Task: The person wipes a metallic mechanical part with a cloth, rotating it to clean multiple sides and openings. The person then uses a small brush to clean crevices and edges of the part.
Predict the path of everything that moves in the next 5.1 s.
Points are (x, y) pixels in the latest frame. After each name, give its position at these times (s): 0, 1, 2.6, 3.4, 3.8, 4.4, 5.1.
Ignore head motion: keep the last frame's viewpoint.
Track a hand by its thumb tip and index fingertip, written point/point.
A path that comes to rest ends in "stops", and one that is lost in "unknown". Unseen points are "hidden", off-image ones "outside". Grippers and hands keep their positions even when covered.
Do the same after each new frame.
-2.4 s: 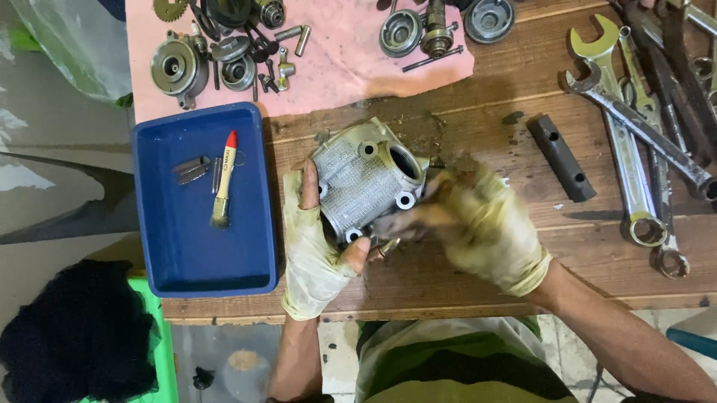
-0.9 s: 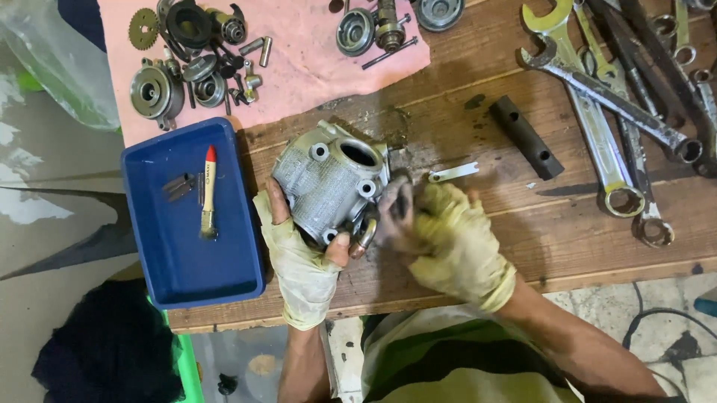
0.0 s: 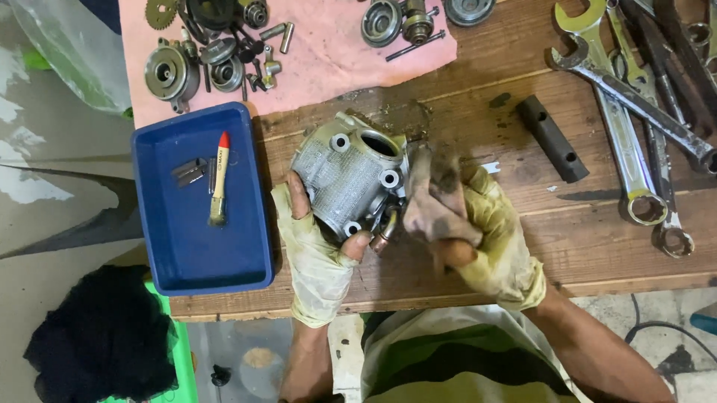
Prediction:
dirty pinkish-brown rag: (435, 207) (388, 221) (374, 200) (470, 135) (469, 136) (473, 200) (473, 200)
left hand: (372, 237)/(290, 174) (382, 243)/(286, 184) (363, 242)/(287, 178) (364, 244)/(289, 183) (371, 247)/(295, 186) stops
right hand: (424, 266)/(402, 233) (408, 235)/(404, 226) (432, 212)/(409, 176) (488, 202)/(481, 171) (447, 159)/(445, 148) (609, 148)/(639, 87) (636, 102)/(687, 67)

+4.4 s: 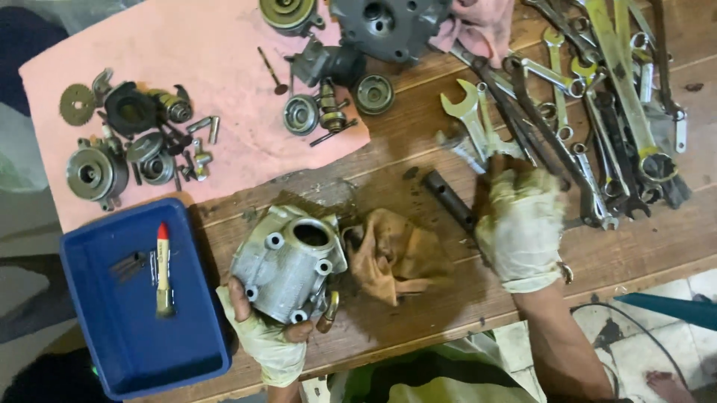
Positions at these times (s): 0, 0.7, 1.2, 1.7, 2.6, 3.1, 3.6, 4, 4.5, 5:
silver metal cylinder head: (288, 266) (293, 265) (296, 249) (274, 267) (256, 276) (257, 276) (264, 271) (259, 273) stops
left hand: (309, 323)/(238, 280) (308, 324)/(242, 281) (304, 295)/(249, 248) (309, 321)/(230, 271) (305, 321)/(226, 280) (305, 320)/(226, 280) (315, 316)/(232, 279) (310, 322)/(228, 280) (304, 325)/(225, 280) (310, 322)/(227, 278)
right hand: (497, 207)/(507, 162) (511, 165)/(541, 137) (549, 114)/(532, 100) (469, 187)/(450, 160) (243, 285)/(244, 282) (269, 283)/(257, 277) (266, 279)/(249, 276) (287, 285)/(266, 278) (287, 275)/(268, 273) (298, 279)/(273, 273)

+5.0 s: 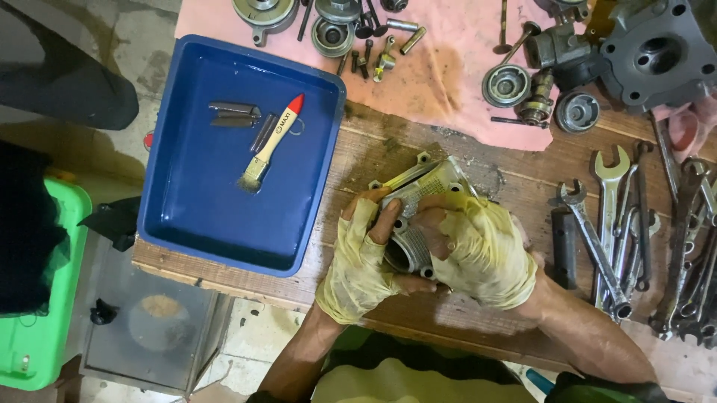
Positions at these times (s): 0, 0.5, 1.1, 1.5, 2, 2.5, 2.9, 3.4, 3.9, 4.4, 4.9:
left hand: (438, 287)/(396, 201) (436, 288)/(399, 196) (434, 293)/(388, 194) (439, 288)/(387, 190) (437, 293)/(388, 190) (438, 293)/(386, 193) stops

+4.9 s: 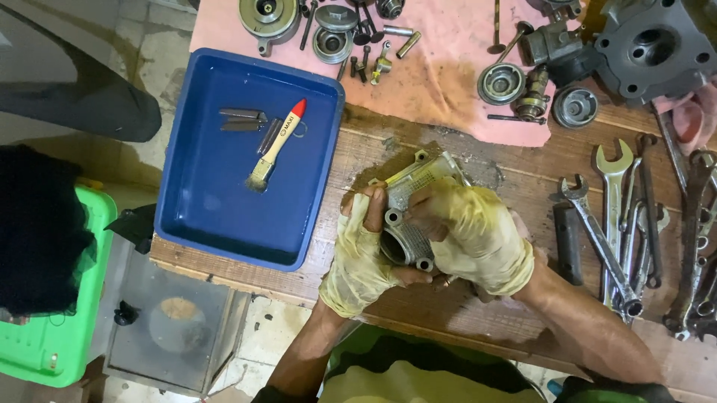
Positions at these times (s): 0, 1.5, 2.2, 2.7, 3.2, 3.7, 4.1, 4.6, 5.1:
right hand: (430, 229)/(420, 211) (423, 233)/(416, 214) (418, 236)/(415, 217) (417, 234)/(416, 216) (416, 233)/(415, 215) (409, 236)/(409, 219) (414, 236)/(416, 219) (419, 218)/(427, 217) (415, 219)/(423, 215)

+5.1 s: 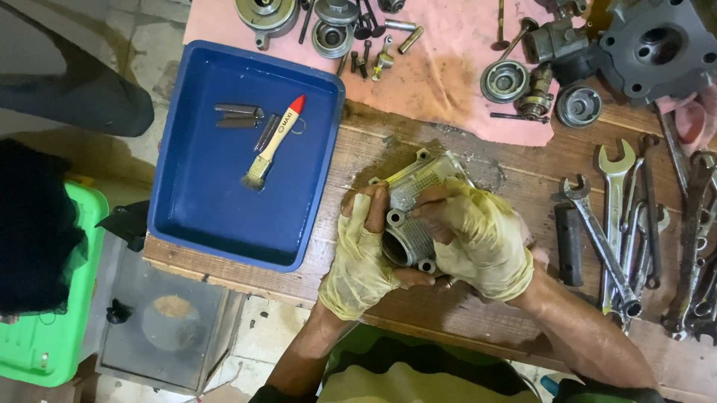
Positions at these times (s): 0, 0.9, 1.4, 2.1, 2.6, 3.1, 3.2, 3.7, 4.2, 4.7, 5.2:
silver metal cylinder head: (422, 209) (420, 210) (421, 210) (420, 211) (421, 208) (422, 209) (421, 210) (422, 209) (419, 210) (429, 212) (442, 216)
thin small cleaning brush: hidden hidden hidden hidden hidden hidden hidden (452, 219) (491, 220) (534, 220) (532, 295)
left hand: (437, 288)/(383, 190) (434, 285)/(381, 190) (437, 286)/(379, 189) (437, 286)/(377, 186) (435, 285)/(379, 189) (436, 286)/(378, 189) (435, 285)/(373, 189) (435, 280)/(404, 223) (426, 292)/(405, 217) (434, 279)/(418, 216) (438, 218)/(412, 167)
right hand: (415, 220)/(424, 216) (414, 233)/(423, 216) (413, 243)/(422, 220) (415, 247)/(424, 215) (420, 254)/(427, 216) (425, 242)/(433, 218) (424, 238)/(427, 219) (430, 214)/(431, 217) (465, 258)/(470, 248) (484, 213)/(498, 222) (481, 289)/(494, 290)

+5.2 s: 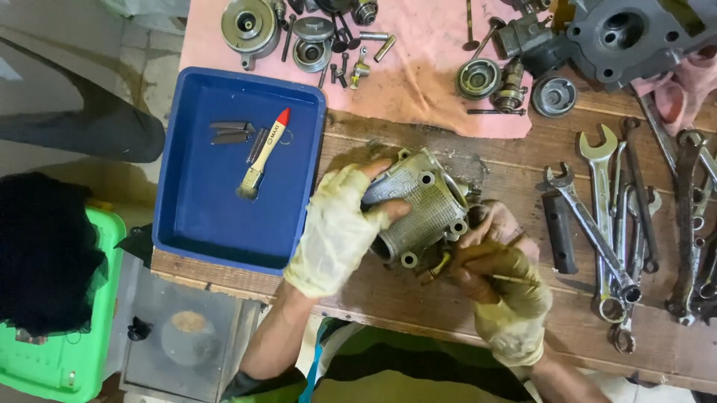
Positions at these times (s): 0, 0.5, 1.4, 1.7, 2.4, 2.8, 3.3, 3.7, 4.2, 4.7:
thin small cleaning brush: (504, 278) (492, 321) (520, 344) (536, 295) (418, 164) (444, 163) (479, 197) (497, 220) (493, 223) (519, 219)
left hand: (411, 210)/(386, 164) (420, 188)/(411, 131) (403, 179)/(401, 147) (396, 194)/(387, 155) (398, 190)/(394, 159) (393, 189)/(391, 161) (397, 189)/(395, 160) (398, 187)/(399, 160) (397, 190)/(396, 164) (385, 197)/(380, 172)
right hand: (457, 275)/(467, 275) (449, 308)/(461, 305) (472, 324)/(484, 328) (480, 269)/(488, 268) (422, 168)/(436, 161) (437, 165)/(450, 157) (448, 190)/(457, 187) (462, 203)/(471, 208) (464, 203)/(474, 207) (481, 200)/(497, 198)

